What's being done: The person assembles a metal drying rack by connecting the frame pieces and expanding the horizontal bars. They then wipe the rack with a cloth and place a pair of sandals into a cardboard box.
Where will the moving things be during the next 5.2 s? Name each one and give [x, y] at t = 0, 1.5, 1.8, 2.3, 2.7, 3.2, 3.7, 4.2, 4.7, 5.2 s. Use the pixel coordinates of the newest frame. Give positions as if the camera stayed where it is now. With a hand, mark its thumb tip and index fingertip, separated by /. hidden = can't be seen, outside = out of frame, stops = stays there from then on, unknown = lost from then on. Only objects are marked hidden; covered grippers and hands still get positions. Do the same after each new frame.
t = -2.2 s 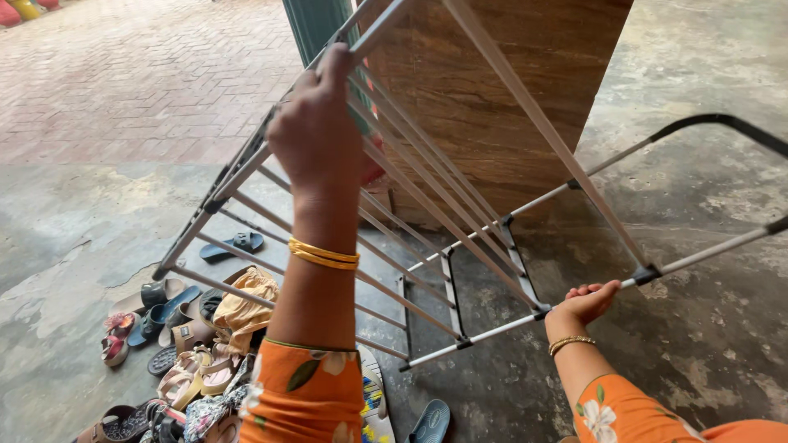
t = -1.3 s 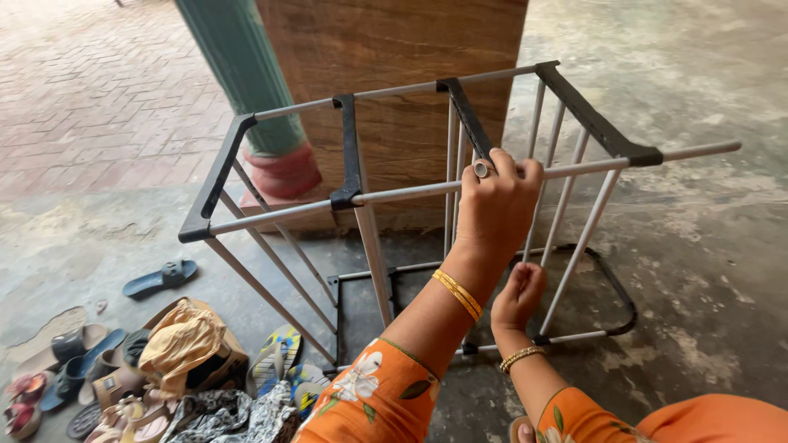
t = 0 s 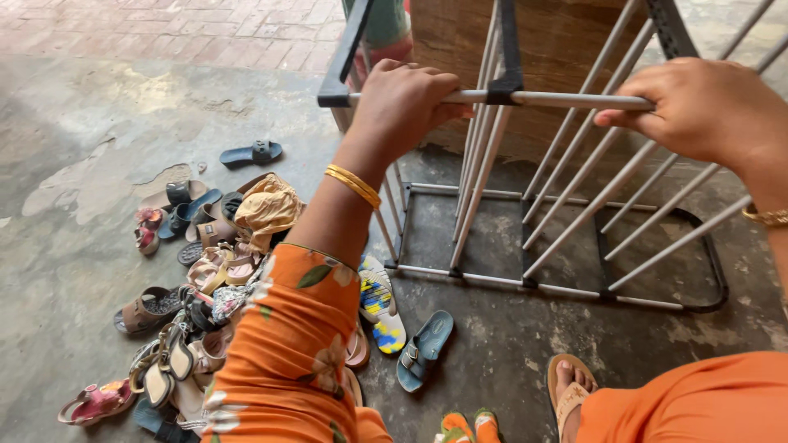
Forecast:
metal rack with black connectors: [529, 160] [550, 159] [550, 157] [543, 151] [555, 166] [561, 164] [566, 161] [565, 170] [565, 172] [539, 166]
left hand: [471, 112]/[444, 103] [510, 81]/[494, 44] [509, 83]/[492, 46] [507, 85]/[489, 47] [507, 118]/[474, 54] [449, 139]/[437, 109] [460, 151]/[456, 95] [464, 153]/[503, 82] [456, 161]/[502, 90] [361, 88]/[337, 54]
right hand: [605, 128]/[631, 118] outside [590, 76]/[580, 52] [591, 60]/[579, 59] outside [450, 57]/[437, 48] [453, 22]/[434, 22] outside outside outside

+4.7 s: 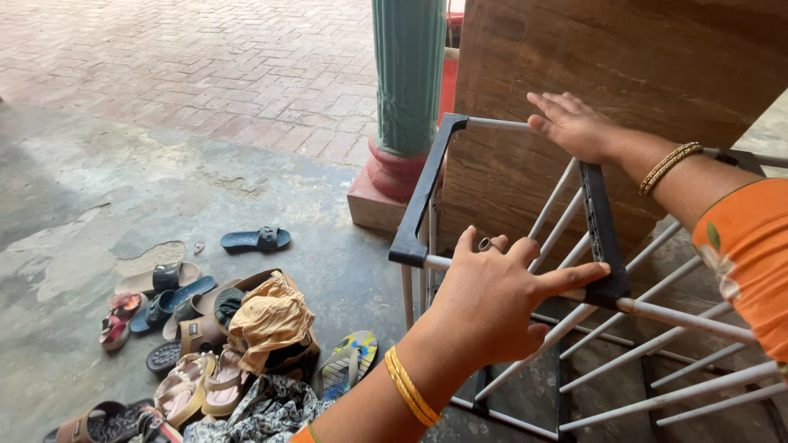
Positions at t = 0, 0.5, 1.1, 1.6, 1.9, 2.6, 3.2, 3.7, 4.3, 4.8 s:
metal rack with black connectors: [597, 295] [577, 291] [567, 292] [558, 279] [574, 281] [574, 281] [542, 272] [533, 270] [555, 280] [567, 287]
left hand: [540, 333]/[613, 270] [434, 233]/[407, 187] [437, 244]/[399, 192] [435, 231]/[366, 172] [325, 190]/[291, 124] [627, 269]/[613, 204] outside outside outside outside
right hand: [531, 131]/[532, 103] [427, 91]/[422, 66] [372, 106]/[358, 91] [355, 179]/[337, 151] [360, 253]/[339, 221] [663, 169]/[627, 154] outside outside outside outside

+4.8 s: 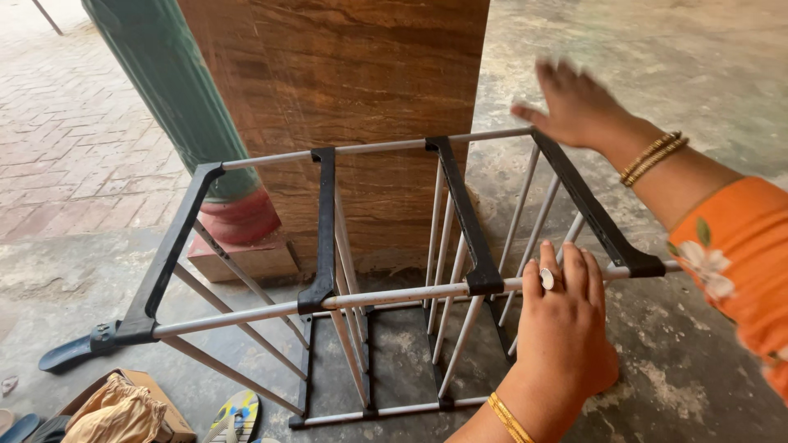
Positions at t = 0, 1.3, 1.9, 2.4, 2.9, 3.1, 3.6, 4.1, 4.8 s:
metal rack with black connectors: [394, 283] [416, 307] [407, 352] [407, 352] [407, 352] [407, 352] [407, 352] [410, 296] [370, 288]
left hand: [599, 330]/[581, 250] [352, 264]/[326, 225] [263, 225]/[243, 181] [354, 251]/[342, 215] [322, 234]/[310, 186] [260, 221]/[251, 171] [338, 244]/[345, 205] [493, 296]/[456, 251] [419, 224]/[379, 232]
right hand: [517, 113]/[543, 68] [425, 273]/[412, 216] [294, 286]/[281, 247] [429, 224]/[417, 180] [405, 207]/[393, 153] [298, 295]/[282, 227] [360, 384]/[369, 356] [472, 341]/[486, 306] [440, 350]/[461, 306]

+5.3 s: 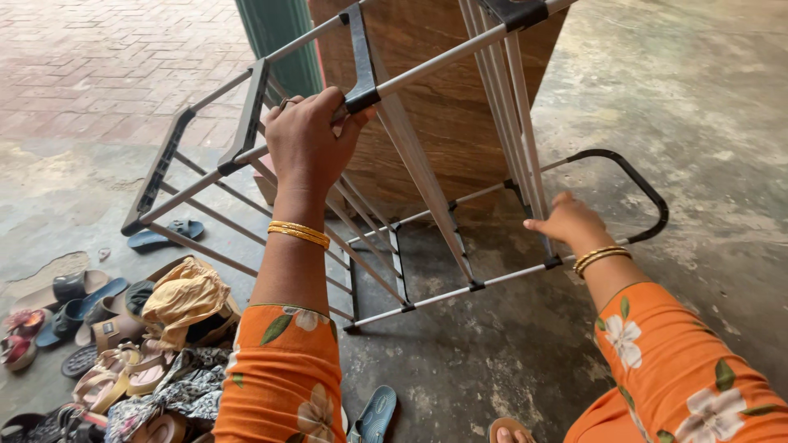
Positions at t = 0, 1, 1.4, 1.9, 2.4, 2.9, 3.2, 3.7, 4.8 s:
metal rack with black connectors: [406, 172] [437, 166] [400, 173] [385, 167] [402, 165] [407, 158] [414, 153] [421, 164] [433, 169]
left hand: [374, 110]/[338, 124] [278, 159]/[280, 157] [247, 198]/[253, 201] [248, 189]/[254, 187] [299, 205]/[290, 206] [297, 212]/[262, 205] [336, 212]/[291, 186] [393, 241]/[380, 200] [381, 241]/[374, 192]
right hand: [524, 221]/[552, 198] [465, 105]/[496, 112] [399, 125]/[423, 119] [395, 111]/[422, 101] [397, 133]/[423, 130] [401, 150]/[405, 119] [480, 142]/[497, 118] [521, 254]/[565, 243] [505, 260]/[520, 265]

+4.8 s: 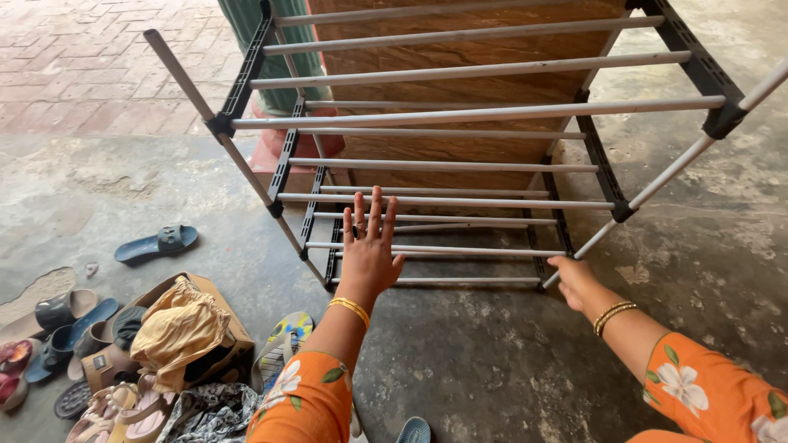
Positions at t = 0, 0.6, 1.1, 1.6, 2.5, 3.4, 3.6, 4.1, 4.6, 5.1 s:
metal rack with black connectors: [456, 154] [443, 188] [443, 188] [443, 188] [443, 188] [443, 188] [443, 188] [443, 188] [451, 170] [420, 176]
black and white patterned cloth: [209, 416] [209, 416] [209, 416] [209, 416] outside [217, 399] [215, 389] [367, 286] [322, 213] [302, 226]
left hand: [404, 256]/[392, 197] [360, 272]/[342, 214] [251, 397]/[230, 340] [211, 438]/[194, 371] outside [206, 423]/[211, 398] [216, 387]/[185, 353] [275, 316]/[254, 273] [273, 223]/[253, 204] [256, 200]/[261, 203]
right hand: [546, 257]/[561, 260] [424, 285]/[418, 263] [295, 397]/[267, 361] [206, 430]/[188, 387] outside/[211, 425] [188, 359]/[191, 344] [203, 383]/[202, 334] [368, 280]/[356, 253] [317, 220]/[319, 172] [281, 244]/[306, 222]

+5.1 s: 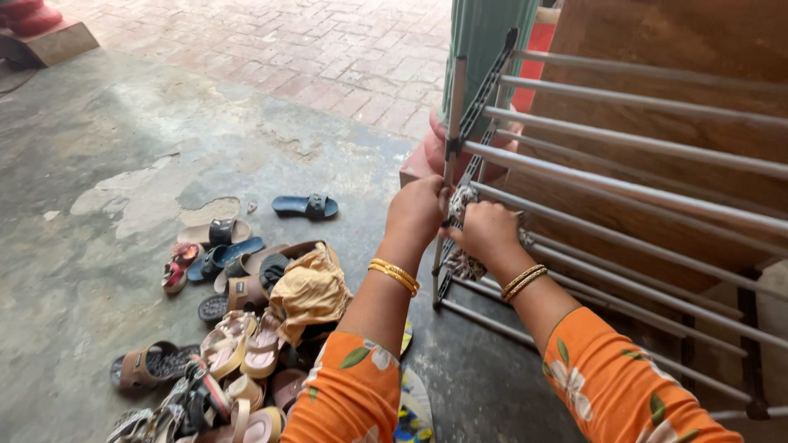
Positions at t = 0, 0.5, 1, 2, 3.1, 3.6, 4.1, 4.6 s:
metal rack with black connectors: [616, 221] [608, 223] [599, 219] [572, 210] [545, 181] [612, 198] [668, 219] [691, 245]
black and white patterned cloth: [465, 228] [492, 213] [473, 225] [455, 267] [498, 221] [610, 252] [635, 259] [492, 254]
right hand: [443, 237]/[471, 225] [470, 238]/[459, 222] [465, 236]/[469, 219] [458, 276]/[453, 241] [513, 201]/[523, 192] [652, 241]/[659, 238] [618, 270]/[635, 256] [513, 297]/[487, 273]

